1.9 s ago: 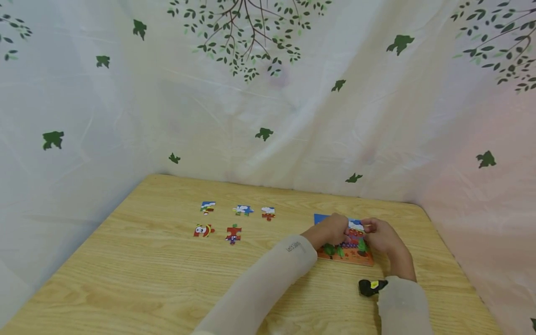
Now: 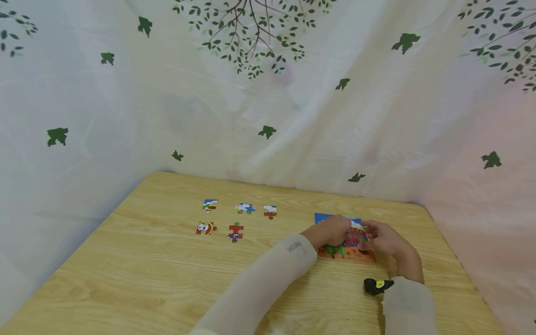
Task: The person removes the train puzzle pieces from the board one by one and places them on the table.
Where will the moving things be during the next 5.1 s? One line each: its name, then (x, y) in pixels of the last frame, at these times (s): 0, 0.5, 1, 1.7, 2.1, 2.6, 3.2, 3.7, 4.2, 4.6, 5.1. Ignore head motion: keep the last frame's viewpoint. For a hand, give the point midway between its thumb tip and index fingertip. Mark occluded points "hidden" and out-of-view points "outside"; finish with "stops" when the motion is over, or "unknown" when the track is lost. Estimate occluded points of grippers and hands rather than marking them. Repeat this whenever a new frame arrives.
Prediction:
red puzzle piece with green edge: (357, 237) (357, 237) (357, 236) (339, 233) (321, 230) (294, 228) (273, 230) (267, 233) stops
left hand: (349, 238) (349, 238) (348, 237) (332, 231) (314, 227) (288, 226) (266, 230) (261, 232) (263, 233) (276, 231) (302, 229)

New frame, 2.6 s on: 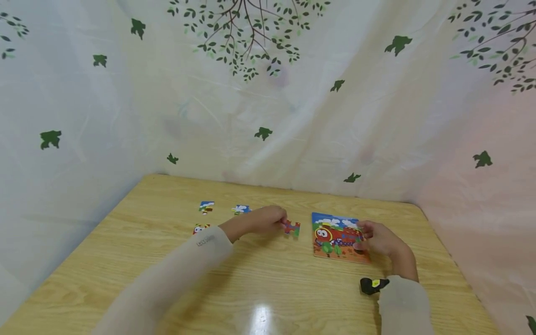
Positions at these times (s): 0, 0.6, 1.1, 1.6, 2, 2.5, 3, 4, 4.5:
red puzzle piece with green edge: (291, 229) (270, 231) (264, 234) stops
left hand: (284, 227) (263, 231) (258, 233) (259, 234) (273, 232) (298, 230) (318, 235) (326, 248) (327, 248)

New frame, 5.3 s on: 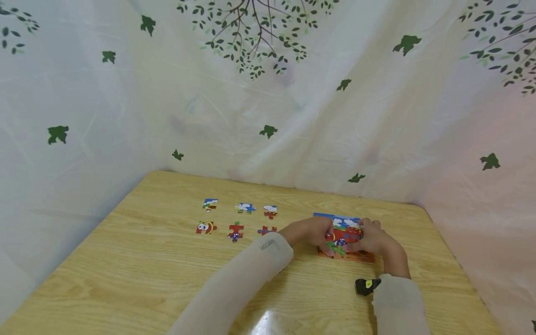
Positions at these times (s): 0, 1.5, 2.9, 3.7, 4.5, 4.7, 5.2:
corner puzzle piece with green bush and red top: (330, 245) (304, 232) (214, 242) (194, 253) stops
left hand: (331, 246) (306, 223) (218, 230) (202, 245) (207, 242) (219, 234) (262, 239)

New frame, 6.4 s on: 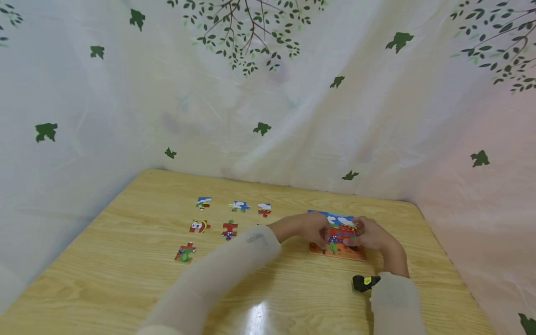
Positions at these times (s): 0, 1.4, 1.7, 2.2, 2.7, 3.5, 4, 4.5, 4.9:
orange puzzle piece with purple wheels: (338, 248) (337, 247) (337, 247) (339, 245) (336, 245) (316, 248) (288, 256) (259, 257) (240, 254)
left hand: (327, 246) (324, 245) (324, 245) (330, 242) (328, 240) (306, 243) (276, 251) (246, 252) (228, 250)

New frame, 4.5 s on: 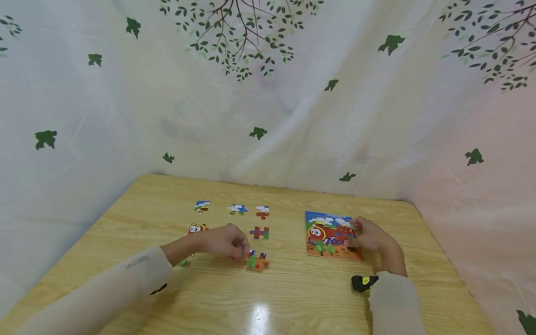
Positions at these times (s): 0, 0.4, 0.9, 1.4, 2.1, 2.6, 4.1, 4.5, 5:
orange puzzle piece with purple wheels: (258, 261) (239, 258) (223, 259) stops
left hand: (245, 257) (226, 255) (213, 255) (212, 256) (221, 247) (257, 240) (338, 242) (343, 248) (346, 250)

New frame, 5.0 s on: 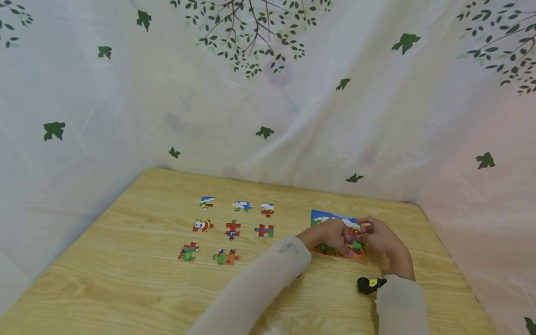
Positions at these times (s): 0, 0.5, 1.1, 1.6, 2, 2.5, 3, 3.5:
orange corner puzzle piece with cactus: (357, 248) (356, 248) (353, 246) (334, 245) (321, 244) (295, 253) (270, 254) (259, 254)
left hand: (351, 250) (351, 246) (347, 239) (335, 234) (320, 233) (294, 244) (269, 247) (257, 248)

